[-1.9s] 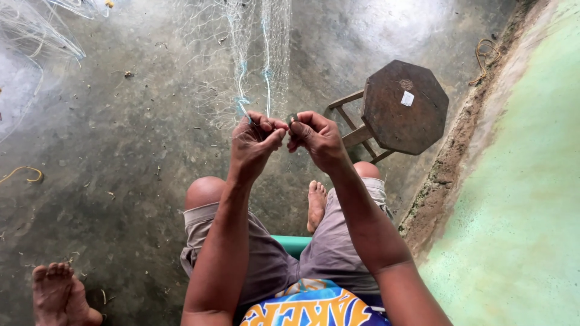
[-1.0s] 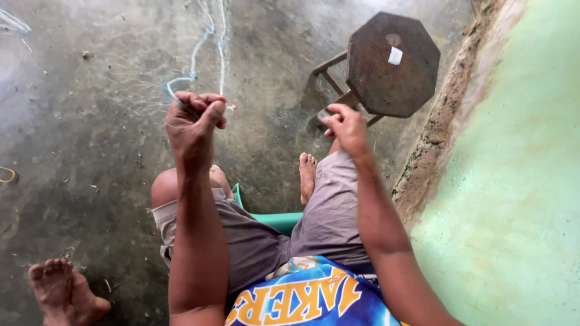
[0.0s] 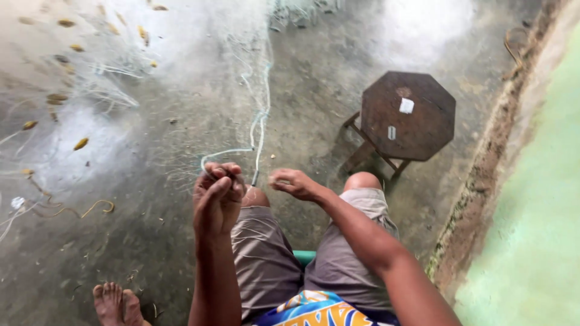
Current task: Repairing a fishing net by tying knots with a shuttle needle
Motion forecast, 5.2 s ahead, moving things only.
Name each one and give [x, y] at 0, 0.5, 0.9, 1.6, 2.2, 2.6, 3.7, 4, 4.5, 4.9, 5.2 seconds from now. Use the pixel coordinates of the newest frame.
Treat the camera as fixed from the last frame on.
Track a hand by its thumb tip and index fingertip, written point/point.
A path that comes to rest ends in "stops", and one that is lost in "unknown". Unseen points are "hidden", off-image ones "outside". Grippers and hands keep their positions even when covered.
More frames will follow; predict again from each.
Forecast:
cream netting shuttle needle: hidden [358, 131] [341, 66] [278, 127] [258, 147] [260, 144] [248, 142] [246, 145] [246, 153] [249, 170] [248, 182]
clear fishing net with pale blue edge rope: [252, 122] [227, 105] [224, 109] [228, 116] [232, 116] [231, 113] [228, 113] [228, 112] [225, 112] [236, 109] [237, 109]
left hand: [228, 179]/[219, 174] [234, 166]/[226, 165] [214, 179]/[207, 173] [216, 185]/[207, 166] [233, 184]/[229, 179] [223, 179]/[221, 175] [232, 162]/[233, 159] [238, 162]/[238, 158] [243, 163]/[244, 160] [249, 164]/[249, 161] [257, 163]/[257, 160]
right hand: [272, 184]/[269, 182] [361, 131]/[353, 124] [344, 88]/[328, 78] [284, 130]/[274, 132] [251, 167]/[249, 160] [251, 164]/[251, 157] [257, 144]/[248, 138] [250, 144]/[253, 138] [247, 155]/[249, 150] [254, 170]/[246, 161] [247, 181]/[243, 175]

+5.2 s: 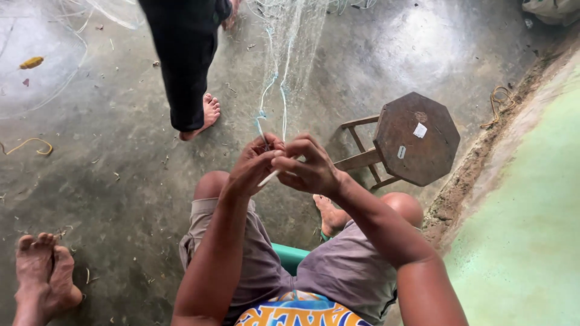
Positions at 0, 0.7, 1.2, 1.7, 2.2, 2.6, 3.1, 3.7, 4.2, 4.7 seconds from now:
cream netting shuttle needle: [276, 172] [356, 139] [355, 94] [334, 73] [316, 70] [322, 76] [297, 69] [172, 57] [150, 97] [288, 140]
clear fishing net with pale blue edge rope: [275, 83] [267, 85] [269, 85] [265, 86] [262, 89] [254, 90] [261, 89] [260, 117] [272, 61] [265, 85]
left hand: [280, 150]/[280, 146] [267, 140]/[266, 138] [268, 143]/[268, 136] [273, 145]/[264, 137] [264, 142]/[255, 135] [257, 142]/[249, 136] [261, 144]/[251, 137] [273, 148]/[260, 140] [268, 144]/[253, 136] [268, 139]/[256, 131]
right hand: [275, 170]/[273, 163] [361, 138]/[341, 129] [356, 89]/[337, 84] [330, 69]/[313, 70] [309, 67]/[295, 68] [316, 70]/[300, 71] [288, 64]/[273, 69] [184, 76]/[184, 80] [154, 106]/[168, 118] [296, 138]/[302, 138]

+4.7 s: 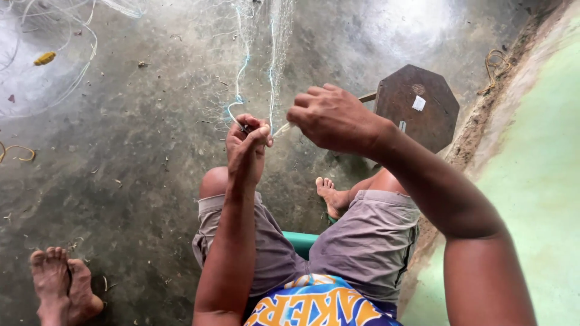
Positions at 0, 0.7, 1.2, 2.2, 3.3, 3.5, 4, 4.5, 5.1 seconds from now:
cream netting shuttle needle: [288, 126] [286, 127] [269, 127] [331, 186] [312, 180] [317, 170] [355, 181] [266, 297] [274, 219]
clear fishing net with pale blue edge rope: [258, 72] [263, 69] [265, 68] [274, 74] [265, 85] [263, 78] [267, 74] [270, 87] [265, 89]
left hand: [267, 128]/[254, 121] [279, 134]/[269, 124] [286, 129]/[272, 123] [291, 138]/[277, 128] [254, 145]/[250, 141] [249, 141]/[252, 136] [245, 145]/[250, 147] [254, 159]/[257, 165] [237, 165]/[236, 162]
right hand: [296, 123]/[302, 122] [289, 126]/[285, 122] [268, 131]/[270, 115] [335, 195]/[322, 184] [302, 183]/[295, 185] [304, 177]/[300, 173] [353, 193]/[333, 180] [270, 298]/[259, 285] [280, 227]/[263, 222]

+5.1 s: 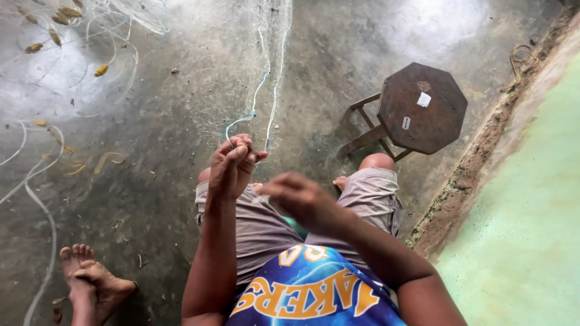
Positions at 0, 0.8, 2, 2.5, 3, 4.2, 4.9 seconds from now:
cream netting shuttle needle: [267, 190] [271, 129] [257, 176] [302, 188] [285, 142] [272, 151] [296, 205]
clear fishing net with pale blue edge rope: [267, 86] [257, 84] [267, 82] [260, 85] [264, 86] [270, 90] [262, 101]
left hand: [244, 150]/[243, 149] [242, 149]/[244, 150] [257, 144]/[262, 146] [252, 142]/[254, 144] [254, 146]/[256, 148] [263, 152]/[263, 152] [260, 157]/[257, 158]
right hand: [272, 197]/[258, 192] [276, 129]/[273, 118] [258, 173]/[251, 163] [297, 193]/[287, 178] [286, 151]/[286, 140] [273, 162]/[275, 142] [290, 214]/[284, 201]

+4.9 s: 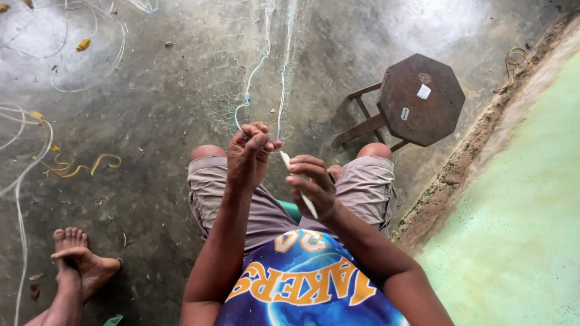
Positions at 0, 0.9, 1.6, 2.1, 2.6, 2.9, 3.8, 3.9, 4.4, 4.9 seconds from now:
cream netting shuttle needle: [299, 185] [324, 140] [325, 129] [339, 104] [367, 80] [368, 84] [319, 142] [335, 136] [367, 149] [363, 145]
clear fishing net with pale blue edge rope: [267, 77] [267, 82] [265, 81] [269, 85] [263, 81] [265, 76] [277, 73] [284, 73] [303, 76] [295, 67]
left hand: [262, 136]/[258, 136] [259, 141]/[253, 143] [258, 137]/[264, 130] [264, 140]/[267, 137] [266, 141]/[265, 135] [269, 136]/[268, 135] [273, 137]/[278, 136] [267, 132]/[273, 130] [271, 122]/[276, 125] [276, 115]/[278, 119]
right hand: [293, 193]/[286, 179] [329, 135]/[316, 134] [327, 125]/[315, 126] [338, 97]/[325, 100] [370, 71]/[355, 77] [375, 72]/[354, 84] [325, 124]/[316, 131] [341, 121]/[334, 124] [378, 137]/[371, 137] [374, 133]/[367, 133]

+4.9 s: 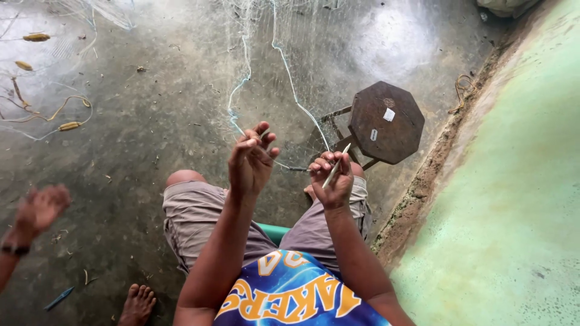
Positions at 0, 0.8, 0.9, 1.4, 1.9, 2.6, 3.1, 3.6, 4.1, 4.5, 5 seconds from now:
cream netting shuttle needle: [337, 166] [348, 146] [318, 139] [278, 136] [277, 130] [271, 141] [259, 166] [284, 189] [277, 169] [273, 162] [276, 146]
clear fishing net with pale blue edge rope: [270, 95] [244, 90] [243, 91] [237, 93] [241, 93] [245, 96] [246, 94] [243, 94] [254, 99] [245, 96] [246, 97]
left hand: [254, 141]/[256, 145] [244, 155]/[239, 157] [244, 156]/[236, 157] [242, 157]/[234, 158] [246, 158]/[236, 159] [248, 164]/[241, 161] [257, 163]/[247, 159] [250, 163]/[242, 159] stops
right hand: [346, 154]/[339, 154] [346, 151]/[332, 138] [317, 146]/[306, 135] [281, 142]/[277, 136] [282, 132]/[280, 128] [272, 143]/[267, 138] [257, 160]/[252, 155] [286, 186]/[275, 182] [275, 175]/[270, 176] [275, 168]/[270, 168] [274, 152]/[274, 151]

